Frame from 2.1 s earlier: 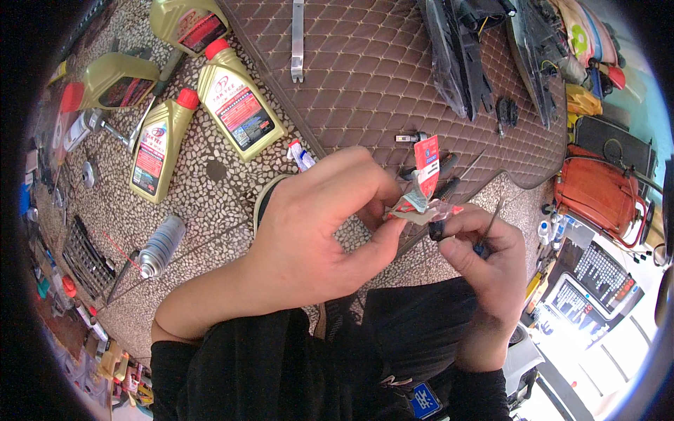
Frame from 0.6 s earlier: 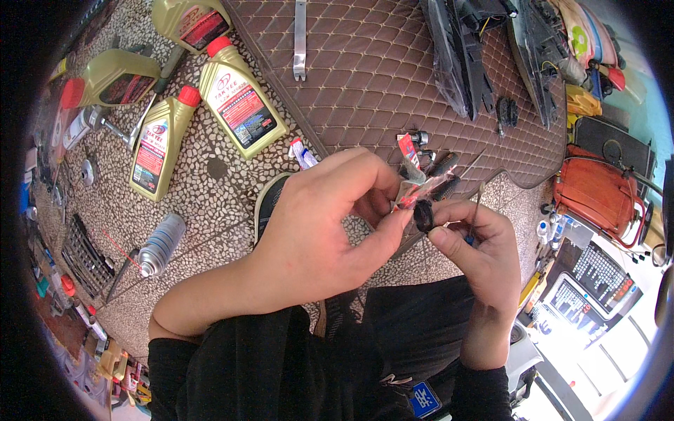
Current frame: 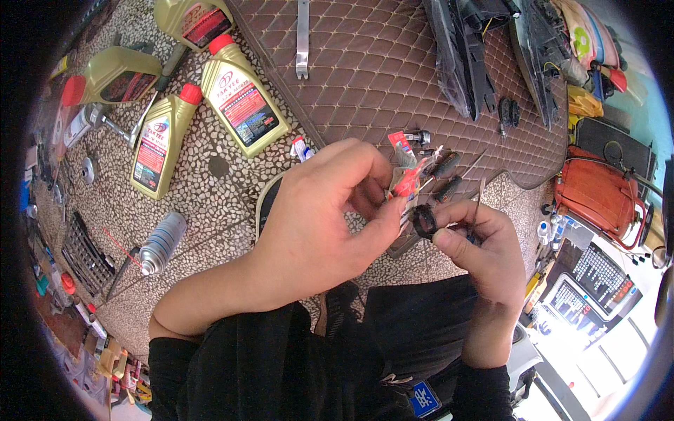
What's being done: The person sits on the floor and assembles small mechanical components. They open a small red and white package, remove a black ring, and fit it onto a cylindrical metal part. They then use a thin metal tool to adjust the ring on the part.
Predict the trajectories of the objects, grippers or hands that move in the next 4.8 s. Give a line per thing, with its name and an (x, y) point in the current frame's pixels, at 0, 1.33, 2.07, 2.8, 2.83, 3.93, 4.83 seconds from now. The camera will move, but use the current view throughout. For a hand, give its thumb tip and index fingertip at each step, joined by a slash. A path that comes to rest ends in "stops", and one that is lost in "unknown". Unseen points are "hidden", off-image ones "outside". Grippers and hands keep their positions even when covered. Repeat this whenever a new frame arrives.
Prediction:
red and white battery package: (406, 175) (426, 192) (416, 182) (432, 185) (431, 183) (347, 224) (360, 223)
black plastic ring: (423, 220) (428, 229) (462, 224) (459, 226) (458, 228) (380, 242) (414, 251)
thin screwdriver with blue and black handle: (476, 213) (464, 206) (500, 205) (495, 252) (496, 258) (406, 240) (437, 242)
left hand: (392, 206)/(383, 192) (408, 224)/(398, 209) (391, 200)/(382, 186) (404, 196)/(393, 187) (403, 194)/(393, 186) (334, 223)/(331, 215) (343, 172)/(346, 145)
right hand: (431, 239)/(432, 222) (451, 224)/(425, 220) (484, 234)/(464, 223) (457, 251)/(465, 237) (449, 252)/(462, 239) (392, 245)/(388, 246) (428, 259)/(417, 254)

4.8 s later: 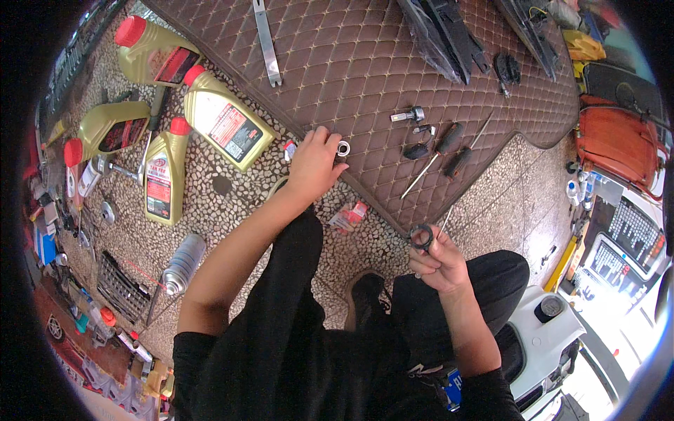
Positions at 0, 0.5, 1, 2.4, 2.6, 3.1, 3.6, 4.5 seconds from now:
black plastic ring: (420, 236) (432, 210) (420, 172) (422, 174) (431, 174) (395, 178) (391, 174) (412, 103)
cylindrical metal part: (342, 148) (342, 144) (347, 166) (310, 192) (307, 193) (334, 191) (346, 186) (341, 185)
thin screwdriver with blue and black handle: (444, 222) (458, 196) (452, 164) (473, 156) (475, 150) (437, 189) (457, 193) (447, 141)
left hand: (343, 166)/(339, 139) (344, 155)/(347, 136) (352, 188)/(348, 150) (324, 222)/(307, 146) (326, 223)/(304, 135) (330, 226)/(318, 139) (349, 227)/(319, 142) (332, 225)/(337, 153)
right hand: (436, 242)/(425, 238) (447, 223)/(437, 213) (440, 188)/(429, 177) (440, 205)/(417, 186) (452, 209)/(424, 187) (391, 212)/(389, 191) (385, 211)/(387, 190) (423, 134)/(415, 107)

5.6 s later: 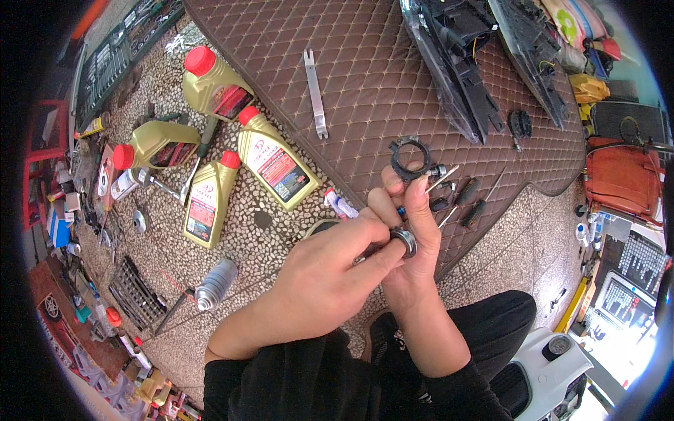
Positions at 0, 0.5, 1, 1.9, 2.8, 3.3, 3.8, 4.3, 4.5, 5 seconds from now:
black plastic ring: (411, 158) (410, 161) (406, 199) (397, 206) (396, 207) (392, 201) (382, 212) (374, 216) (374, 219) (373, 222)
cylindrical metal part: (402, 243) (406, 242) (390, 219) (390, 214) (390, 212) (392, 212) (380, 222) (373, 225) stops
thin screwdriver with blue and black handle: (434, 184) (437, 185) (449, 209) (436, 220) (441, 224) (437, 230) (430, 227) (433, 237) (434, 240) (435, 246)
left hand: (399, 264)/(393, 245) (391, 264)/(394, 246) (378, 241)/(389, 213) (379, 242)/(385, 212) (372, 242)/(384, 214) (365, 245)/(383, 215) (374, 252)/(359, 192) (370, 240)/(363, 208) (370, 241)/(363, 210) (369, 246)/(364, 212)
right hand: (425, 181)/(404, 170) (419, 182)/(396, 181) (411, 223)/(405, 205) (395, 235)/(391, 221) (390, 234)/(393, 222) (386, 232)/(393, 219) (380, 237)/(387, 228) (389, 248)/(388, 226) (376, 247)/(384, 221) (375, 247)/(386, 226)

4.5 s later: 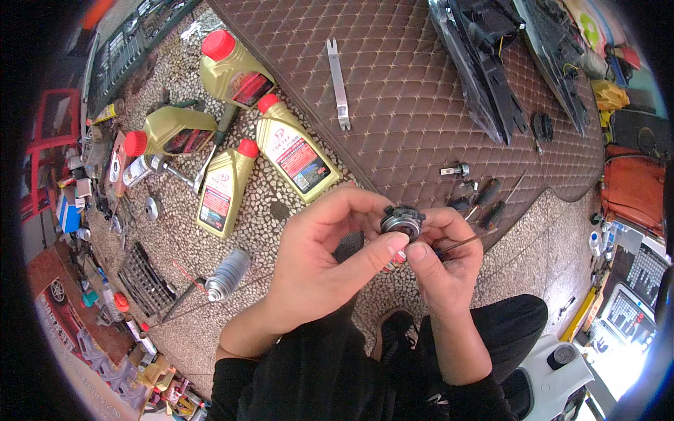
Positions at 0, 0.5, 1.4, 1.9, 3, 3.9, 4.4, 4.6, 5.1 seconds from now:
black plastic ring: (402, 218) (402, 221) (396, 222) (414, 218) (413, 218) (418, 227) (416, 227) (414, 225) (413, 214)
thin screwdriver with blue and black handle: (461, 243) (463, 250) (461, 253) (470, 254) (448, 273) (466, 301) (471, 302) (470, 299) (479, 278)
left hand: (397, 242)/(392, 208) (397, 247)/(393, 211) (393, 247)/(389, 209) (394, 247)/(379, 196) (395, 240)/(386, 197) (398, 252)/(392, 212) (401, 251)/(387, 215) (401, 249)/(387, 212) (400, 240)/(389, 206)
right hand: (402, 248)/(410, 220) (402, 248)/(413, 225) (399, 243)/(409, 234) (411, 236)/(425, 225) (404, 241)/(420, 220) (418, 253)/(432, 235) (419, 253)/(431, 239) (420, 251)/(430, 238) (418, 246)/(427, 231)

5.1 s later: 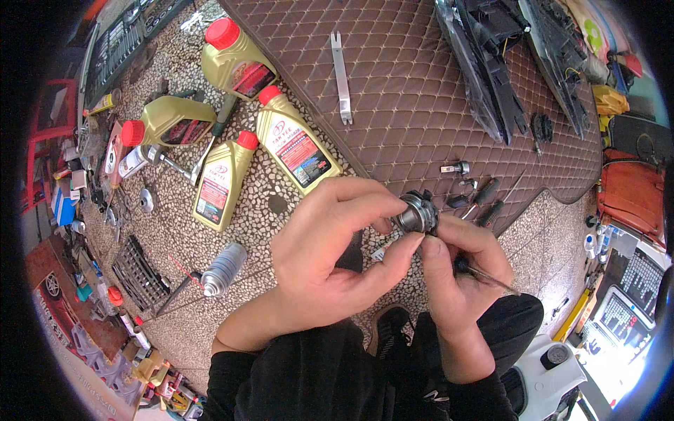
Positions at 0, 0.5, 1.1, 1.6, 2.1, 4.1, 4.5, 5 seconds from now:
black plastic ring: (421, 210) (417, 208) (407, 220) (401, 220) (405, 223) (410, 228) (410, 226) (401, 214)
cylindrical metal part: (413, 215) (409, 212) (406, 225) (400, 229) (404, 231) (407, 235) (407, 233) (400, 221)
thin screwdriver with blue and black handle: (484, 276) (478, 254) (483, 229) (475, 233) (475, 236) (484, 255) (483, 256) (477, 238)
left hand: (407, 236)/(399, 202) (407, 236)/(400, 196) (393, 245)/(396, 197) (401, 247)/(397, 210) (400, 246)/(397, 215) (403, 250)/(404, 224) (404, 247)/(403, 223) (392, 228)/(393, 204)
right hand: (424, 243)/(434, 227) (419, 235)/(425, 221) (425, 241)/(427, 223) (412, 248)/(418, 218) (407, 248)/(417, 222) (412, 254)/(426, 224) (414, 249)/(426, 220) (421, 232)/(420, 205)

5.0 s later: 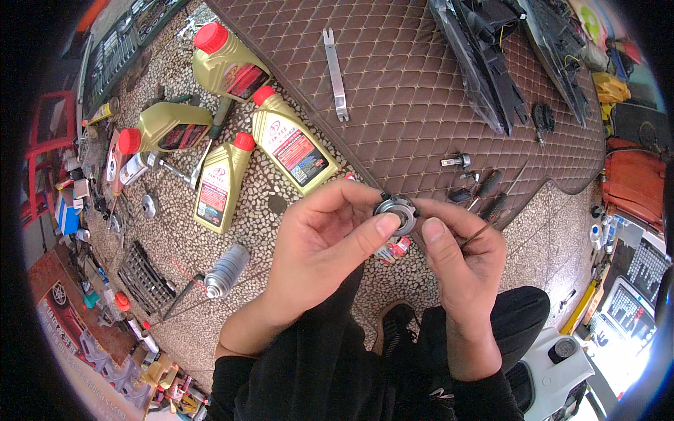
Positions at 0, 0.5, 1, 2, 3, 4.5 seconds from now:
black plastic ring: (396, 210) (397, 211) (415, 210) (420, 281) (416, 274) (409, 277)
cylindrical metal part: (395, 218) (396, 218) (420, 216) (420, 281) (416, 274) (409, 277)
thin screwdriver with blue and black handle: (476, 234) (473, 239) (483, 227) (503, 311) (484, 334) (444, 353)
left hand: (386, 226)/(386, 201) (389, 231)/(386, 206) (397, 246)/(396, 199) (377, 283)/(400, 291) (390, 279)/(403, 261) (387, 270)/(408, 243)
right hand: (417, 229)/(416, 201) (404, 240)/(414, 207) (420, 230)/(425, 199) (425, 273)/(430, 261) (420, 275)/(426, 261) (444, 287)/(420, 287)

